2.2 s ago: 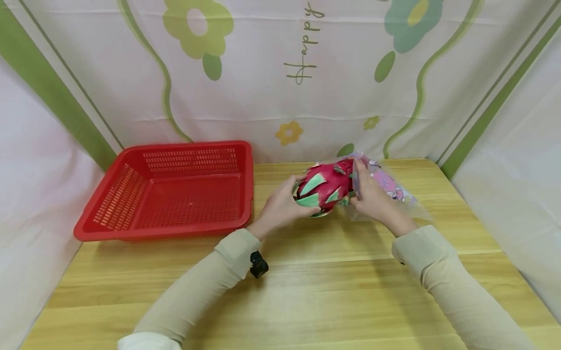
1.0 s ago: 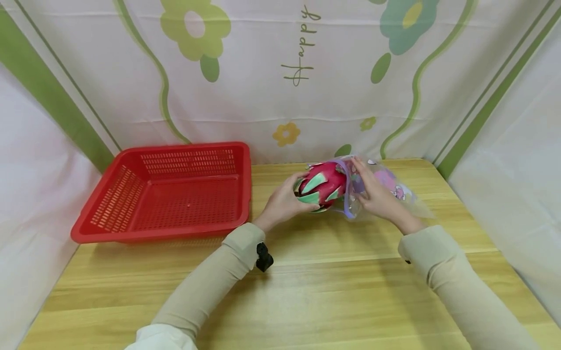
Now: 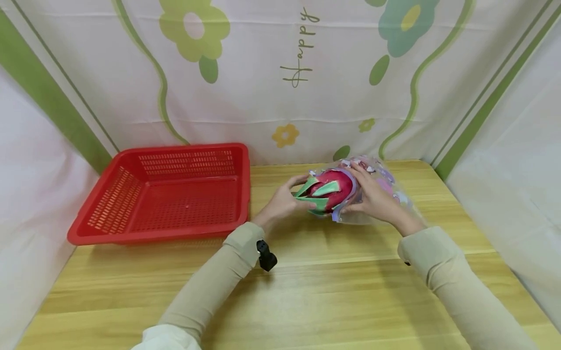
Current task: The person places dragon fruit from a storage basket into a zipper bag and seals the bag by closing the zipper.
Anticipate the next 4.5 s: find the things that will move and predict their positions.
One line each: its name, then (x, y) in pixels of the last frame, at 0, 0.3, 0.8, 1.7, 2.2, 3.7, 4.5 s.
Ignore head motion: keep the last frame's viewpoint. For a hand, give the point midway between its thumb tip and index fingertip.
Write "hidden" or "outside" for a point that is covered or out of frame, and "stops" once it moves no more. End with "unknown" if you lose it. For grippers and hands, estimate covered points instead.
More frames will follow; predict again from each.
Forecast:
dragon fruit: (328, 191) (328, 188) (332, 186) (337, 199) (339, 200) (353, 199) (358, 194)
clear printed zipper bag: (373, 190) (369, 189) (365, 188) (360, 189) (360, 189) (365, 186) (364, 186)
left hand: (315, 191) (313, 189) (325, 189) (308, 194) (313, 192) (311, 195) (301, 181)
right hand: (344, 190) (344, 186) (344, 187) (339, 191) (339, 191) (334, 202) (345, 199)

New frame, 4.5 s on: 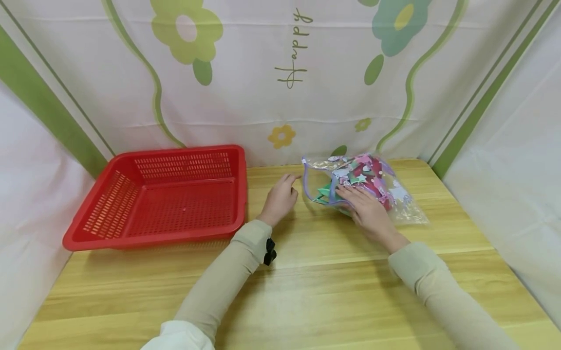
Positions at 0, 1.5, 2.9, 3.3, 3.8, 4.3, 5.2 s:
dragon fruit: (355, 194) (356, 202) (359, 191) (352, 197) (345, 197) stops
clear printed zipper bag: (360, 186) (348, 191) (342, 179) (334, 180) (326, 179) stops
dragon fruit: (363, 169) (335, 185) (314, 189) (306, 198) (299, 199) stops
left hand: (297, 182) (301, 179) (292, 152) (288, 145) (276, 146) (273, 146) (270, 140)
right hand: (342, 199) (365, 178) (399, 144) (393, 139) (383, 136) (378, 131) (375, 130)

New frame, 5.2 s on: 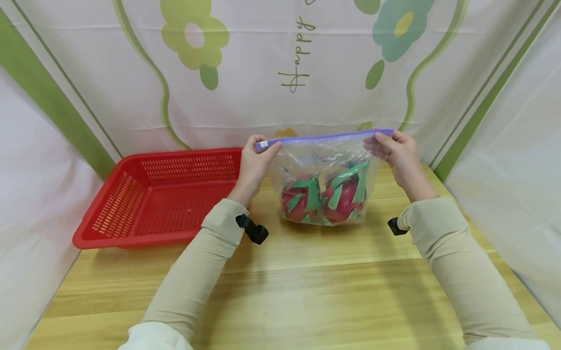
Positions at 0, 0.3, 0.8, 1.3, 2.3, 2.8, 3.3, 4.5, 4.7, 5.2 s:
dragon fruit: (345, 196) (344, 196) (344, 195) (344, 196) (335, 201) (332, 201) (332, 203) (334, 215) stops
clear printed zipper bag: (325, 179) (324, 178) (325, 178) (324, 179) (319, 181) (318, 181) (317, 182) (318, 190) stops
right hand: (376, 132) (372, 131) (377, 116) (345, 110) (279, 136) (277, 141) (279, 142) (271, 150) stops

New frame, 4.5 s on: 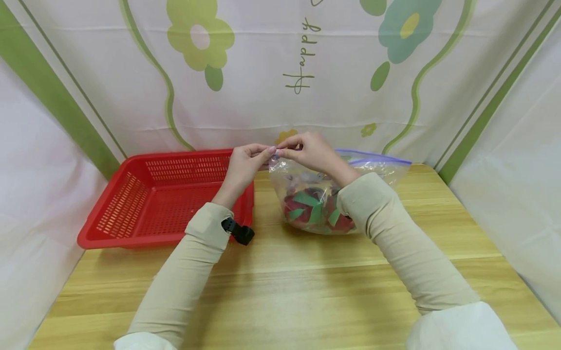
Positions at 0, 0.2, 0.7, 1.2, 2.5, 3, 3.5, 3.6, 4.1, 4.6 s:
left hand: (275, 148) (275, 149) (275, 148) (270, 147) (287, 145) (284, 144) (282, 144) (281, 143) (304, 147) (318, 162)
right hand: (276, 151) (276, 152) (278, 151) (286, 154) (292, 153) (302, 154) (312, 155) (314, 156) (318, 157) (318, 160)

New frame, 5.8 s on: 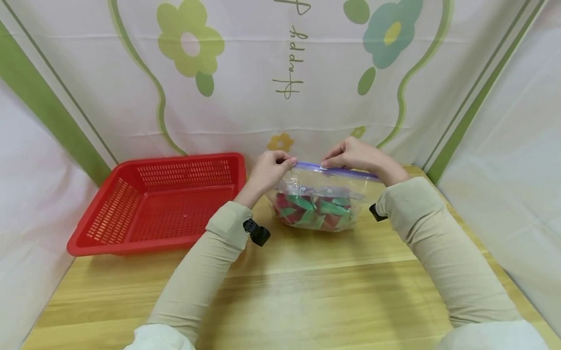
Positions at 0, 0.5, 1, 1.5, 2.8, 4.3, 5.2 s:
dragon fruit: (334, 211) (333, 210) (334, 209) (332, 208) (332, 207) (334, 202) (326, 197)
clear printed zipper bag: (318, 196) (318, 196) (317, 195) (315, 193) (315, 197) (314, 206) (311, 206)
left hand: (296, 162) (292, 162) (290, 161) (287, 160) (285, 168) (282, 188) (282, 192)
right hand: (323, 164) (330, 164) (344, 166) (356, 164) (356, 175) (336, 186) (335, 190)

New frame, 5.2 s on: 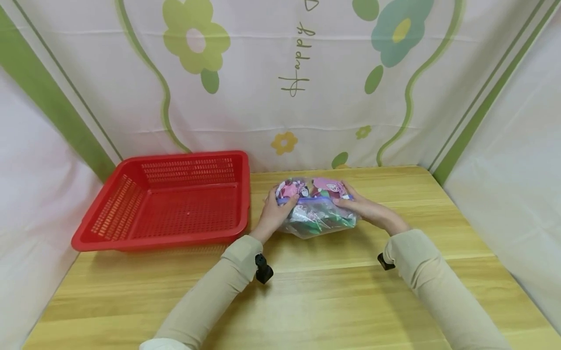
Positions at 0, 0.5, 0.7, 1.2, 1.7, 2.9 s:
dragon fruit: (330, 197) (330, 199) (330, 198) (330, 198) (344, 191) (363, 188)
clear printed zipper bag: (316, 206) (313, 208) (313, 209) (314, 209) (330, 201) (350, 198)
dragon fruit: (292, 197) (291, 198) (291, 197) (291, 197) (306, 188) (325, 187)
left hand: (286, 191) (290, 196) (292, 196) (294, 197) (310, 188) (330, 187)
right hand: (340, 190) (341, 197) (341, 198) (342, 198) (358, 191) (378, 188)

